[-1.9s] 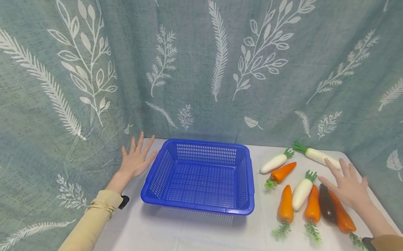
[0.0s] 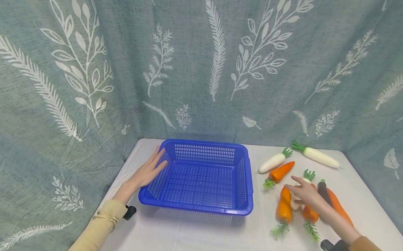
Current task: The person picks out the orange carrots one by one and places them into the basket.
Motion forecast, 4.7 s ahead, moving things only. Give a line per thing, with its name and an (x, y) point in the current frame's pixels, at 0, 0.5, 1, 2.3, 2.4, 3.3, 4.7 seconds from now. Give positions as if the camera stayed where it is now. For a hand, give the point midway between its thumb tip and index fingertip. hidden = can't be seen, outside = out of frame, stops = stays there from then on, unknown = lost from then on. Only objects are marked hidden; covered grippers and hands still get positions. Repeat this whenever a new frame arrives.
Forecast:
orange toy carrot: (285, 206) (285, 206) (278, 203) (273, 202) (273, 202) (277, 199) (281, 189)
right hand: (277, 179) (274, 185) (266, 187) (261, 187) (261, 187) (265, 185) (271, 174)

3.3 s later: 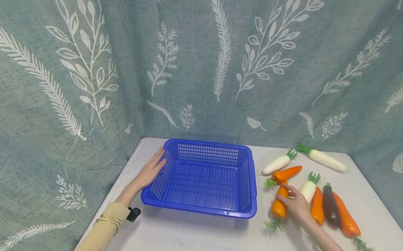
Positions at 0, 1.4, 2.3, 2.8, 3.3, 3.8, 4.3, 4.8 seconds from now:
orange toy carrot: (281, 202) (286, 192) (275, 185) (266, 182) (258, 178) (247, 173) (238, 172) (228, 172)
right hand: (269, 187) (276, 176) (265, 171) (258, 168) (250, 163) (241, 160) (231, 160) (221, 160)

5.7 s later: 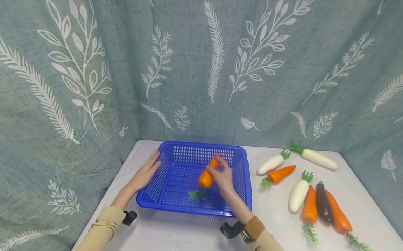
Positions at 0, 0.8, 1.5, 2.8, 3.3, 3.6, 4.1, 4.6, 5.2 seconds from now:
orange toy carrot: (209, 173) (206, 179) (205, 183) (194, 183) stops
right hand: (203, 161) (200, 167) (200, 173) (196, 175) (195, 176) (195, 175) (197, 173) (203, 172) (216, 168)

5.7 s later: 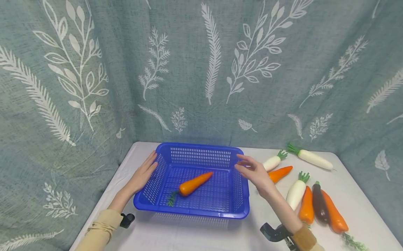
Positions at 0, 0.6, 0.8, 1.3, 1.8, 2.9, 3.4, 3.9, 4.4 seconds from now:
right hand: (228, 160) (252, 158) (259, 159) (271, 165) (269, 169) (265, 170) stops

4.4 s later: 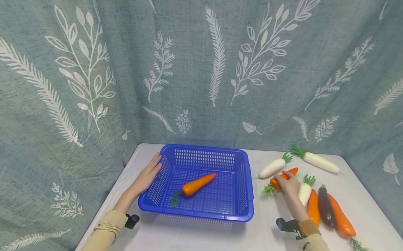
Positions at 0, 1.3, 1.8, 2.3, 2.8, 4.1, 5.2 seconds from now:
darker orange toy carrot: (283, 178) (284, 168) (279, 166) (266, 165) (253, 166) (224, 170) (210, 177)
right hand: (270, 173) (271, 162) (266, 161) (255, 160) (243, 161) (212, 166) (197, 174)

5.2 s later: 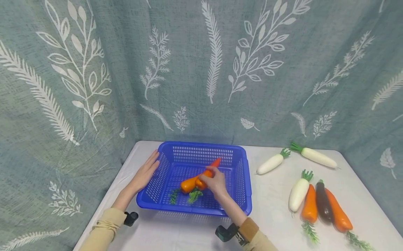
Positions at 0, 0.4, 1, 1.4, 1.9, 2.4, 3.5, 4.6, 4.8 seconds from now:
darker orange toy carrot: (208, 174) (207, 179) (204, 185) (202, 184) stops
right hand: (195, 171) (195, 176) (193, 183) (192, 184) (192, 183) (193, 181) (195, 176) (201, 162) (203, 163)

